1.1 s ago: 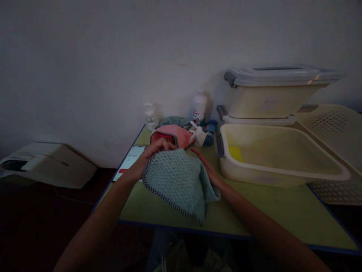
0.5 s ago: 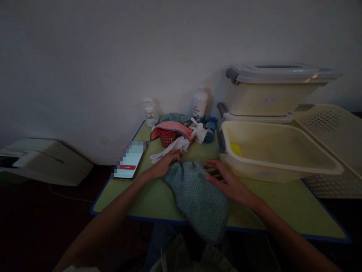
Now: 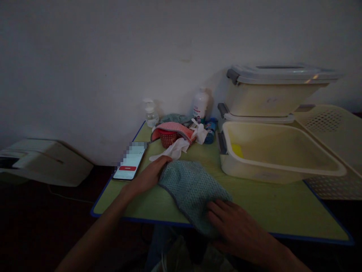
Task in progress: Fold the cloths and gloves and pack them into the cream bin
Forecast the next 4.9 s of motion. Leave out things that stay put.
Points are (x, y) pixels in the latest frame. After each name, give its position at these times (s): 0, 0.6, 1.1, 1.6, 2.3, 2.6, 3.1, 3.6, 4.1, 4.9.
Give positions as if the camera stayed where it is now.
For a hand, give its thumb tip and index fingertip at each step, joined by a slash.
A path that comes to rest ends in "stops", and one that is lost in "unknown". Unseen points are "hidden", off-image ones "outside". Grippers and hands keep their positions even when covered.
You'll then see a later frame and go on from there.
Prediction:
teal woven cloth with checkered trim: (192, 193) (196, 181) (191, 168) (189, 181) (185, 197) (178, 166) (173, 170) (184, 192) (183, 197) (183, 200)
left hand: (165, 171)/(173, 162) (170, 189)/(172, 185) (148, 131)/(147, 132) unknown
right hand: (214, 243)/(208, 220) (225, 196)/(223, 204) (244, 132)/(243, 137) unknown

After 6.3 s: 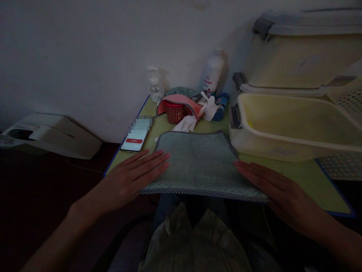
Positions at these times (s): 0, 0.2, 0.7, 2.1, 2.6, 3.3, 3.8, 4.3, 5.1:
teal woven cloth with checkered trim: (196, 163) (200, 182) (197, 167) (193, 161) (194, 160) (193, 161) (193, 161) (193, 161) (196, 162)
left hand: (145, 176)/(170, 169) (145, 200)/(169, 189) (158, 174)/(162, 174) (164, 141)/(163, 142) (165, 140)/(160, 134) (192, 162)/(193, 147) (178, 163)/(173, 144) (178, 164)/(173, 142) (157, 167)/(152, 171)
right hand: (261, 187)/(241, 169) (270, 209)/(244, 192) (237, 165)/(237, 171) (226, 151)/(221, 146) (226, 153)/(221, 146) (196, 163)/(193, 148) (202, 164)/(206, 147) (202, 164)/(206, 147) (233, 176)/(228, 168)

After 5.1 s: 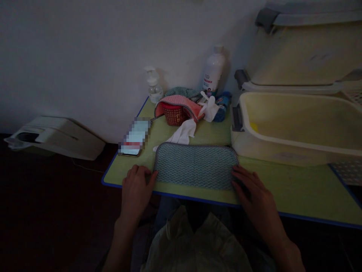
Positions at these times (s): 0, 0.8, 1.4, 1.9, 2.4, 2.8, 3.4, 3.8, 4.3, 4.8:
teal woven cloth with checkered trim: (195, 166) (175, 163) (189, 162) (193, 165) (194, 165) stops
left hand: (155, 171)/(150, 176) (135, 156)/(126, 149) (197, 175)/(201, 176) (207, 184)/(209, 191) (212, 192)/(212, 195) (208, 194)/(213, 194) (206, 191)/(211, 196) (205, 192)/(211, 196) (189, 187)/(194, 182) (169, 180)/(181, 176)
right hand: (235, 182)/(230, 173) (213, 191)/(208, 186) (214, 194)/(206, 187) (215, 193)/(207, 188) (216, 193)/(212, 188) (215, 193)/(211, 188) (215, 193)/(212, 191) (214, 196)/(209, 187) (214, 195)/(209, 189) (214, 193)/(211, 191)

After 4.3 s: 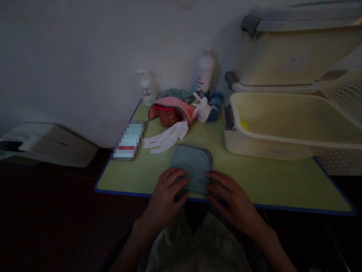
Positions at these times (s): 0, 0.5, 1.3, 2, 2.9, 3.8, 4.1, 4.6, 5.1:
teal woven cloth with checkered trim: (191, 168) (190, 168) (192, 168) (190, 169) (192, 173) (192, 175) stops
left hand: (185, 188)/(191, 182) (166, 182)/(178, 177) (190, 166)/(191, 148) (193, 172)/(188, 151) (195, 152)/(195, 150) (195, 152)/(198, 157) (191, 155)/(195, 161) (196, 156)/(204, 149) (192, 156)/(197, 161)
right hand: (210, 193)/(205, 189) (211, 192)/(207, 190) (199, 166)/(194, 150) (193, 168)/(193, 152) (200, 161)/(197, 145) (213, 156)/(200, 148) (212, 156)/(200, 147) (210, 151)/(207, 145) (209, 154)/(207, 142)

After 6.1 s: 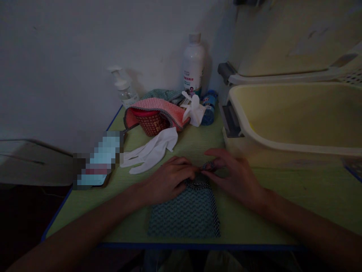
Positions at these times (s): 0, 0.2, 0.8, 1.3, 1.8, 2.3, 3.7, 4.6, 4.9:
left hand: (180, 178)/(192, 184) (181, 177)/(192, 184) (177, 188)/(185, 194) (181, 185)/(193, 186) (192, 174)/(198, 175) (193, 178)/(198, 167) (189, 166)/(193, 170) (198, 194)/(201, 171) (204, 225)/(199, 170)
right hand: (204, 170)/(202, 155) (205, 173)/(198, 158) (208, 179)/(195, 179) (206, 186)/(198, 184) (207, 170)/(206, 170) (205, 173)/(196, 170) (207, 170)/(203, 174) (202, 171)/(201, 177) (204, 171)/(195, 170)

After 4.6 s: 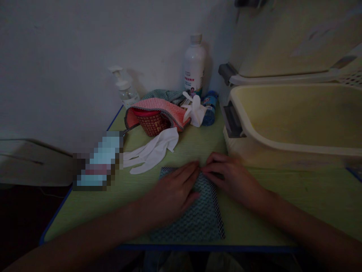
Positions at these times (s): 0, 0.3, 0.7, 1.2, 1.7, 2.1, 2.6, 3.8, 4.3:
teal woven cloth with checkered trim: (189, 206) (190, 205) (185, 204) (185, 204) (185, 204) (191, 208) (190, 210) (188, 158) (186, 153)
left hand: (200, 195)/(202, 171) (206, 227)/(200, 171) (201, 217)/(200, 168) (184, 220)/(184, 173) (172, 223)/(175, 176) (169, 262)/(192, 216) (163, 231)/(180, 216) (169, 156)/(166, 151) unknown
right hand: (203, 172)/(202, 177) (205, 171)/(196, 170) (184, 237)/(174, 181) (185, 237)/(179, 176) (202, 249)/(191, 185) (215, 236)/(195, 199) (219, 223)/(198, 210) (195, 164)/(191, 154) (200, 157)/(197, 152)

